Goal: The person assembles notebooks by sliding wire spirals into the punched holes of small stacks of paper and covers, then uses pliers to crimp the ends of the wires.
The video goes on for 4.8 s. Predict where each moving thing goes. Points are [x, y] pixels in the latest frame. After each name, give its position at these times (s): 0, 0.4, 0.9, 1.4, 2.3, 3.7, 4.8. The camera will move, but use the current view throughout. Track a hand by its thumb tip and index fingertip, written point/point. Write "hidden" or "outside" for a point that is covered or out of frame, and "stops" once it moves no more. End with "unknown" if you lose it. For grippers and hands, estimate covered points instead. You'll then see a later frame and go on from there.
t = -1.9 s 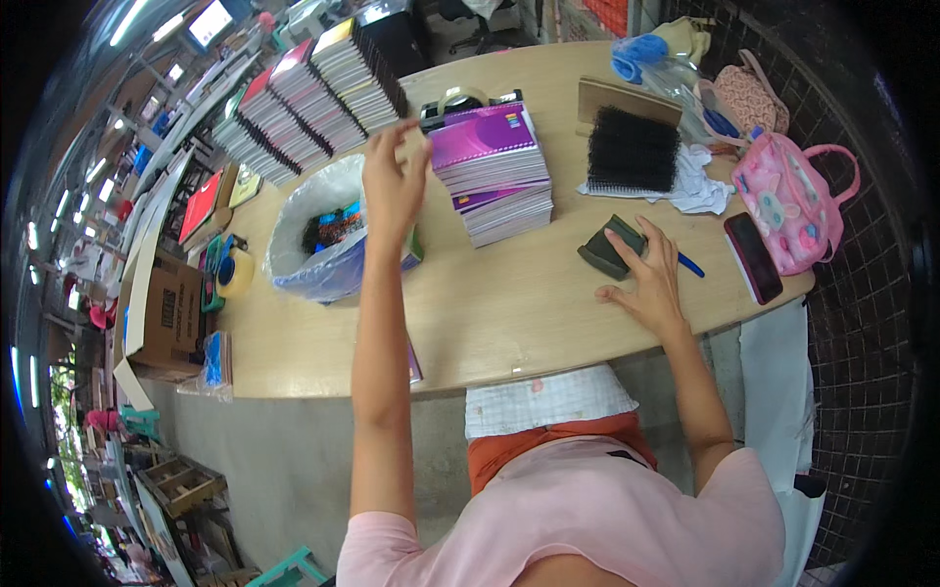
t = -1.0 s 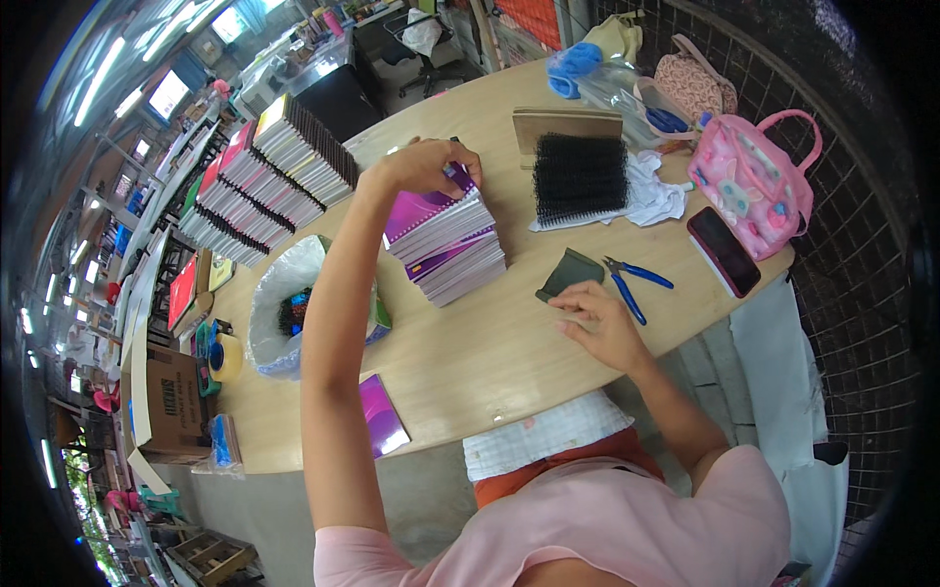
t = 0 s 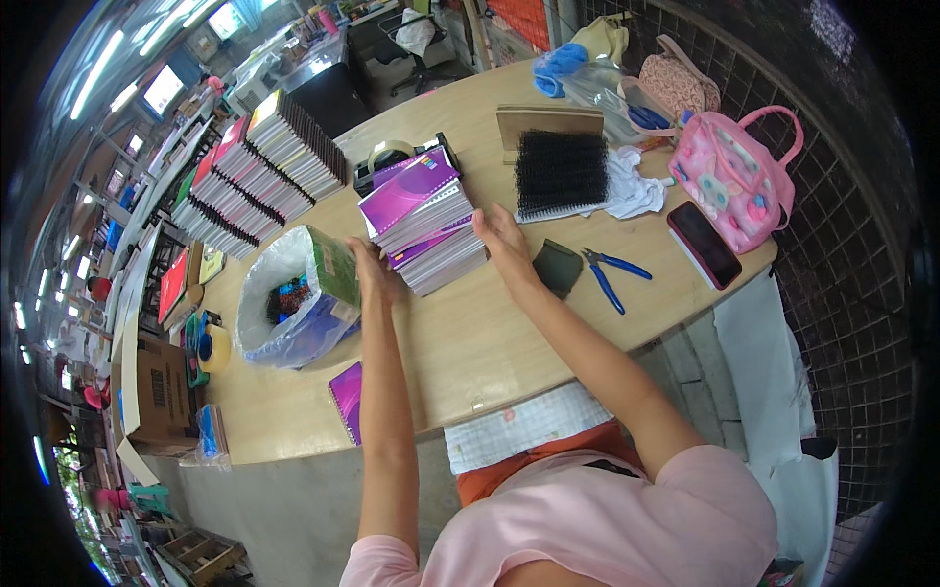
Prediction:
batch of unbound purple notebooks: [416, 201] [419, 201] [434, 197] [487, 276] [442, 307] [458, 289] [450, 292]
small purple notebook: hidden hidden hidden hidden hidden [469, 305] [455, 342]
left hand: [344, 236]/[383, 225] [378, 244]/[369, 237] [404, 252]/[402, 241] [477, 315]/[374, 213] [437, 325]/[387, 297] [449, 312]/[412, 286] [444, 345]/[437, 335]
right hand: [474, 214]/[492, 207] [465, 182]/[469, 202] [459, 173]/[468, 186] [476, 281]/[448, 193] [446, 326]/[462, 249] [478, 312]/[496, 242] [556, 195]/[553, 186]

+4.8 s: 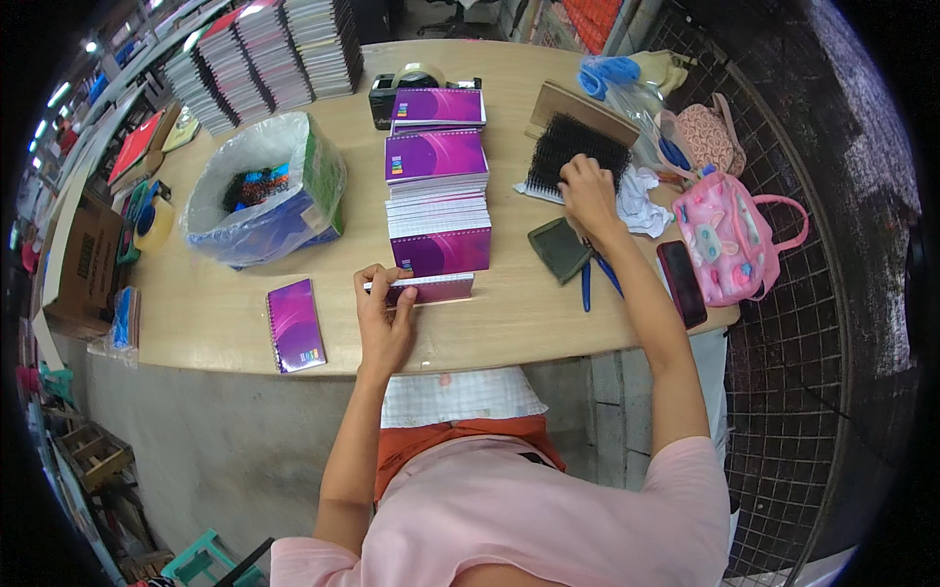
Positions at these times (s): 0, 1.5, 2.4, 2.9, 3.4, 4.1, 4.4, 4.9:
dark green rubber pad: [560, 249] [560, 249] [560, 249] [560, 249] [559, 247] [511, 306] [485, 308] [495, 287]
small purple notebook: [423, 289] [439, 297] [438, 296] [438, 297] [440, 313] [459, 315] [472, 318] [474, 320]
black wire spiral: hidden [523, 286] [518, 285] [503, 293] [528, 314] [533, 326] [535, 334] [519, 329]
left hand: [409, 288]/[406, 276] [432, 294]/[415, 280] [431, 291]/[414, 283] [434, 295]/[415, 289] [439, 314]/[417, 301] [464, 318]/[435, 300] [472, 322]/[446, 303] [463, 313]/[439, 284]
right hand: [566, 182]/[567, 172] [507, 290]/[502, 281] [495, 290]/[495, 282] [481, 301]/[484, 283] [576, 275]/[542, 235] [515, 301]/[493, 295] [503, 304]/[494, 298] [502, 288]/[497, 287]

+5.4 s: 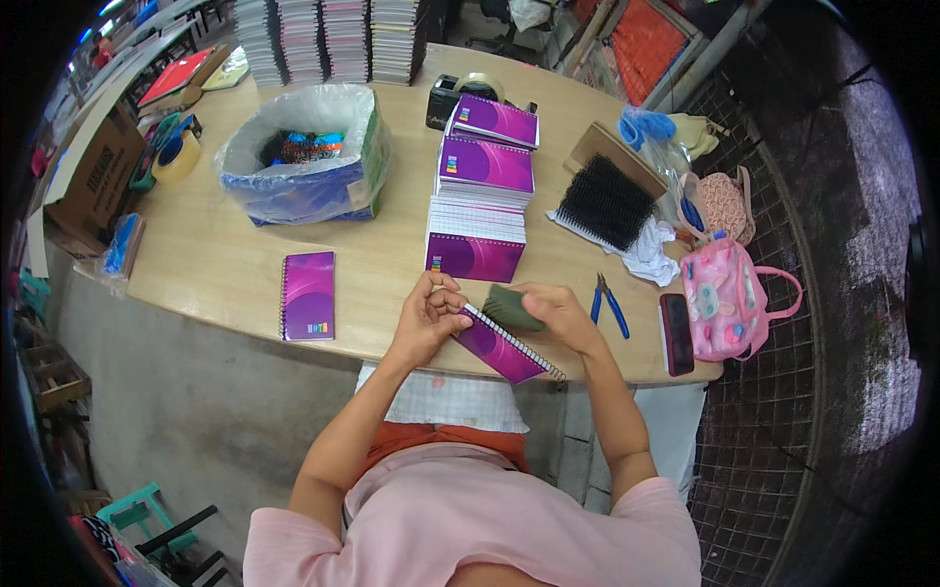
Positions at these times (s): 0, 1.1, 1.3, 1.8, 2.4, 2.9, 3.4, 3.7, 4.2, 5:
dark green rubber pad: [511, 308] [560, 263] stops
blue-handled pliers: [607, 299] [530, 310] [510, 311] [556, 295] [514, 346] [515, 318] [519, 320] [504, 319] [528, 303] [569, 322]
small purple notebook: [499, 346] [492, 351] [487, 352] [477, 331] [482, 363] [466, 365] [458, 373] [460, 373] [426, 297] [287, 229]
black wire spiral: [515, 342] [512, 339] [508, 340] [497, 312] [503, 344] [488, 358] [480, 366] [483, 364] [444, 277] [298, 222]
left hand: [470, 321]/[455, 286] [472, 320]/[462, 270] [470, 320]/[460, 270] [457, 321]/[439, 281] [483, 333]/[486, 298] [462, 328]/[479, 301] [456, 334]/[459, 307] [459, 329]/[460, 303] [404, 245]/[401, 223] [282, 281]/[285, 248]
right hand: [509, 305]/[501, 303] [535, 320]/[531, 285] [521, 319]/[511, 289] [542, 315]/[551, 280] [489, 364]/[507, 328] [509, 335]/[520, 291] [516, 331]/[521, 296] [514, 322]/[504, 289] [520, 321]/[528, 276] [564, 331]/[571, 301]

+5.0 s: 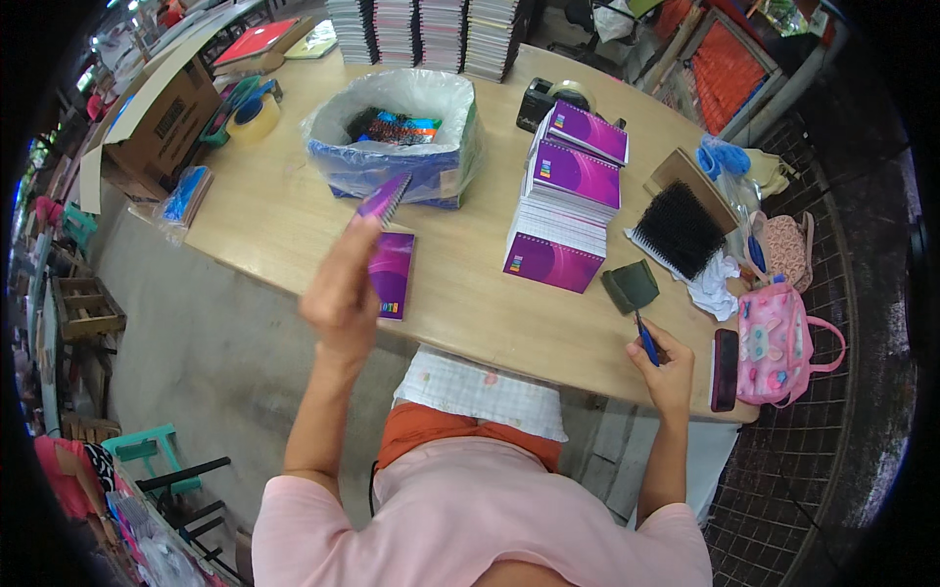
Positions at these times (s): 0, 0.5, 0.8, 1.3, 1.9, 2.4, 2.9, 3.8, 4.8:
blue-handled pliers: [646, 340] [592, 355] [600, 359] [638, 359] [692, 344] stops
small purple notebook: [380, 205] [372, 256] [367, 264] stops
small purple notebook: hidden hidden hidden hidden [537, 260] [537, 296] [540, 303] stops
black wire spiral: [395, 201] [398, 264] [392, 273] stops
left hand: [365, 256]/[376, 224] [383, 308]/[384, 289] [375, 315]/[373, 301] [401, 298]/[393, 270] [506, 239]/[502, 226] [511, 291]/[524, 273] [530, 296]/[526, 286] [537, 304]/[526, 292] [539, 305]/[527, 293]
right hand: [627, 349]/[637, 322] [600, 356]/[621, 328] [608, 361]/[637, 328] [632, 365]/[660, 335] [661, 295]/[674, 276] [659, 245]/[664, 238] [661, 260]/[669, 249] [603, 317]/[600, 304] [583, 326]/[587, 305]

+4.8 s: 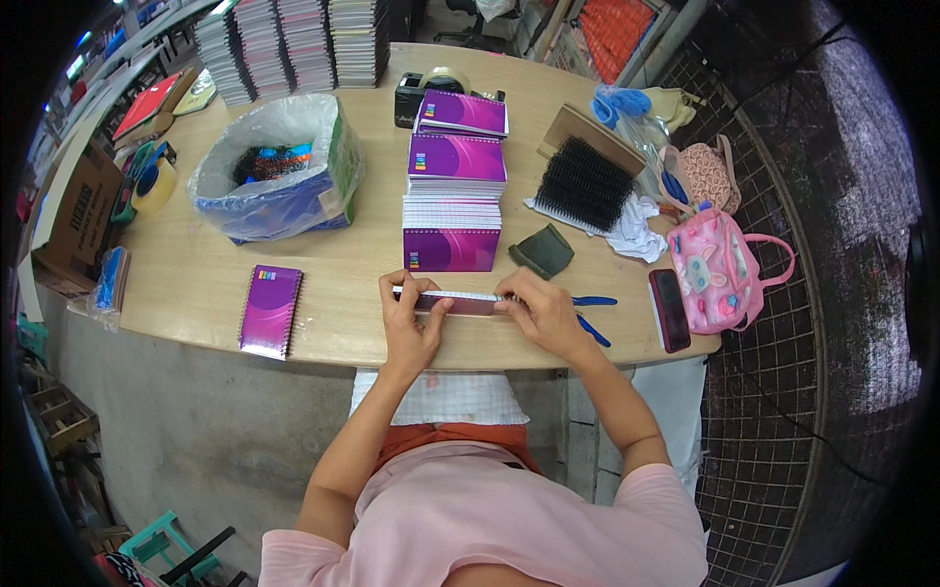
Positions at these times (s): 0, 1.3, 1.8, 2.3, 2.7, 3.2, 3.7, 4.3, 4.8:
dark green rubber pad: [540, 251] [519, 287] [524, 305] [510, 303] [497, 295] [548, 255] stops
blue-handled pliers: [587, 314] [587, 314] [587, 314] [587, 314] [587, 314] [587, 314] [527, 314] [461, 311] [489, 340]
small purple notebook: [451, 302] [471, 315] [487, 322] [485, 321] [493, 332] [486, 330] [485, 333] [474, 342] [466, 331]
black wire spiral: [523, 299] [540, 333] [537, 343] [524, 336] [510, 328] [503, 313] [497, 316] [495, 328] [500, 313]
left hand: [448, 299]/[433, 291] [478, 320]/[446, 291] [490, 326]/[461, 296] [450, 307]/[432, 272] [458, 312]/[439, 274] [455, 311]/[433, 264] [458, 308]/[434, 263] [451, 311]/[426, 265] [479, 399]/[491, 389]
right hand: [498, 308]/[496, 286] [517, 294]/[505, 284] [516, 300]/[503, 294] [510, 297]/[499, 300] [493, 293]/[488, 295] [552, 292]/[569, 256] [530, 318]/[541, 282] [491, 308]/[488, 282] [496, 342]/[492, 327]

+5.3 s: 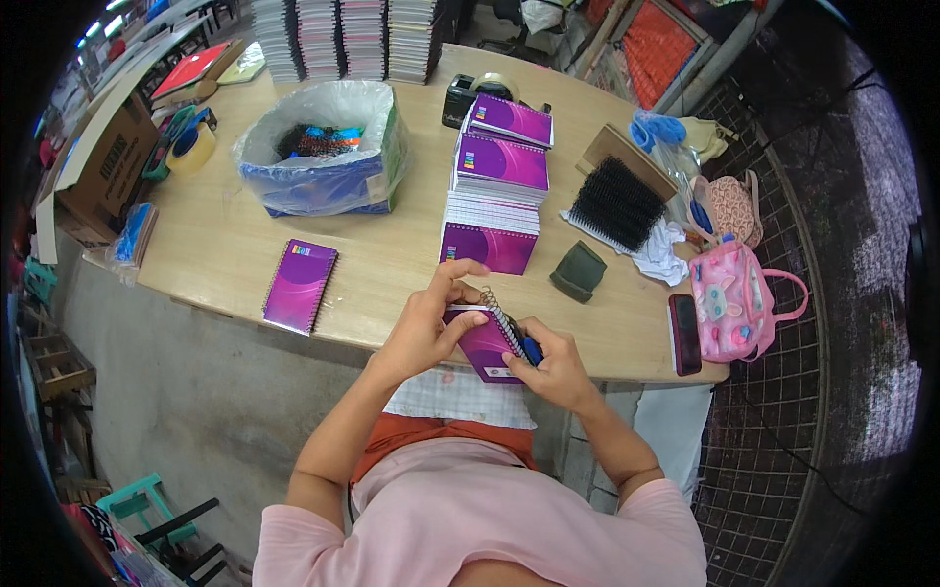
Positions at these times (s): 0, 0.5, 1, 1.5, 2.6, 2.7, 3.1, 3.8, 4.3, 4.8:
blue-handled pliers: [527, 345] [526, 315] [508, 305] [506, 301] [485, 312] [524, 290] [553, 311] [542, 317] [533, 323] [608, 324]
small purple notebook: [488, 343] [480, 351] [474, 362] [477, 359] [470, 350] [435, 290] [333, 128] [502, 379] [311, 274] [308, 284]
black wire spiral: [505, 327] [501, 342] [497, 353] [499, 345] [494, 338] [459, 268] [476, 299] [524, 384] [339, 277] [327, 293]
left hand: [483, 315]/[485, 285] [471, 315]/[486, 284] [470, 322]/[483, 290] [471, 312]/[471, 287] [470, 309]/[469, 280] [417, 231]/[407, 203] [291, 95]/[278, 85] [522, 304]/[535, 300] [285, 257]/[283, 236] [280, 263]/[279, 246]
right hand: [506, 357]/[509, 335] [513, 328]/[523, 287] [522, 303]/[514, 284] [519, 301]/[507, 270] [498, 329]/[499, 303] [537, 298]/[536, 260] [564, 300]/[561, 278] [551, 305]/[506, 275] [524, 338]/[538, 311] [596, 337]/[614, 312]

